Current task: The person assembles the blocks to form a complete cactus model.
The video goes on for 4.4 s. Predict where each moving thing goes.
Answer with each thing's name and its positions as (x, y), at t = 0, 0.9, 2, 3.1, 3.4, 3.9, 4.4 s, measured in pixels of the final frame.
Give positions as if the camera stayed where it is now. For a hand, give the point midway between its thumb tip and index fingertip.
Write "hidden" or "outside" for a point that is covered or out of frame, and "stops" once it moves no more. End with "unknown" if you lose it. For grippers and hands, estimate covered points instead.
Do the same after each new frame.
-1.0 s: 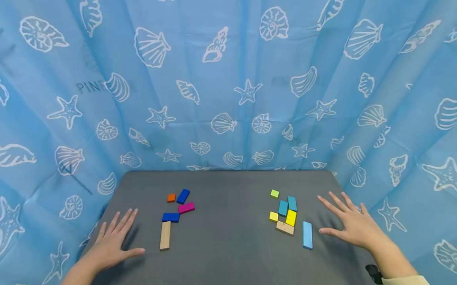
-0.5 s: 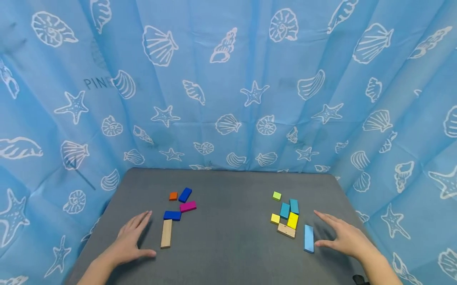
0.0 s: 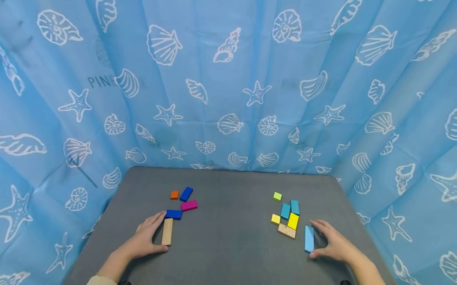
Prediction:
long natural wood block: (167, 232) (168, 233) (185, 235) (227, 244) (236, 251) (234, 255) (234, 255)
long light blue block: (309, 239) (309, 239) (309, 238) (309, 238) (309, 238) (308, 237) (293, 223)
left hand: (173, 229) (174, 234) (194, 236) (237, 245) (244, 251) (243, 256) (239, 257)
right hand: (314, 238) (311, 240) (311, 239) (311, 240) (311, 239) (311, 237) (295, 225)

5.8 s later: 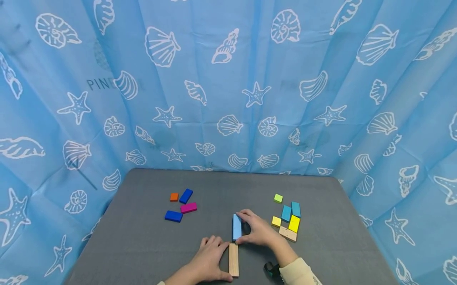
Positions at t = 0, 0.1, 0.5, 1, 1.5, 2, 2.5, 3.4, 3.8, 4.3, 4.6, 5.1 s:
small yellow square block: (276, 221) (276, 221) (276, 221) (276, 221) (276, 221) (276, 221) (276, 222) (251, 212) (241, 211) (232, 213) stops
left hand: (237, 262) (237, 263) (237, 262) (238, 262) (242, 246) (243, 251) stops
right hand: (240, 227) (238, 227) (236, 229) (235, 228) (245, 219) (268, 217) (278, 223) (252, 213) (242, 211) (234, 213) (234, 212) (242, 207)

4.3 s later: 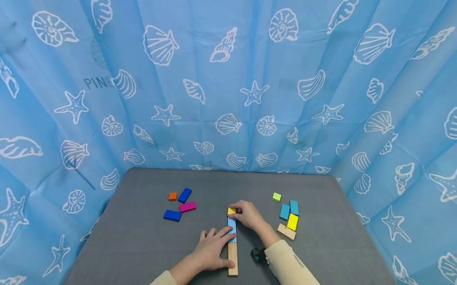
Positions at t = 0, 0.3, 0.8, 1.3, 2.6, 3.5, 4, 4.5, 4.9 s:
short natural wood block: (286, 232) (286, 232) (286, 232) (286, 232) (283, 229) (251, 223) (244, 223) stops
right hand: (233, 212) (233, 210) (241, 206) (256, 212) (284, 230) (252, 223) (245, 224) (244, 223) (258, 217)

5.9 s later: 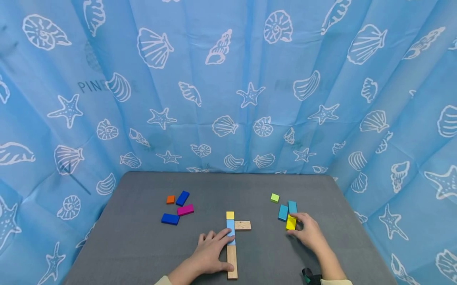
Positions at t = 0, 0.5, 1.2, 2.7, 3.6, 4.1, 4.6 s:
yellow rectangular block: (291, 222) (291, 223) (291, 226) (259, 207) (246, 211) stops
right hand: (293, 224) (295, 225) (294, 228) (261, 208) (250, 212) (249, 212) (252, 208)

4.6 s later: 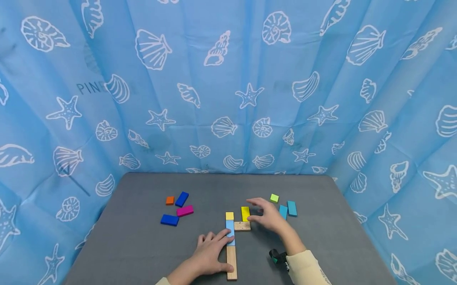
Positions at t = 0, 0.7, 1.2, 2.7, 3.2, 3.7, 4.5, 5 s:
teal rectangular block: (292, 208) (292, 208) (292, 208) (293, 204) (280, 198) (269, 197) (248, 195) (244, 199)
right hand: (251, 209) (276, 207) (290, 206) (297, 203) (284, 198) (273, 196) (253, 195) (249, 198)

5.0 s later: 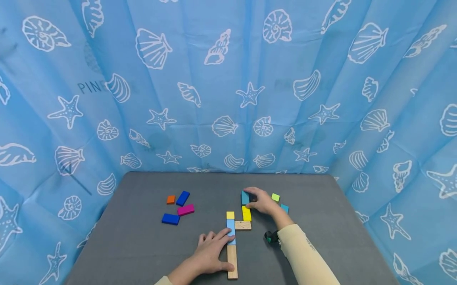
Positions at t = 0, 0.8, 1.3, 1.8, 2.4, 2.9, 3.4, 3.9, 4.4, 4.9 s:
dark blue rectangular block: (171, 219) (171, 219) (171, 219) (171, 219) (171, 219) (171, 219) (171, 219) (168, 219) (178, 213) (197, 209)
left hand: (241, 252) (241, 252) (241, 252) (242, 252) (220, 226) (177, 217) (173, 217) (173, 219) (183, 212) (203, 209)
right hand: (249, 197) (250, 197) (250, 212) (249, 216) stops

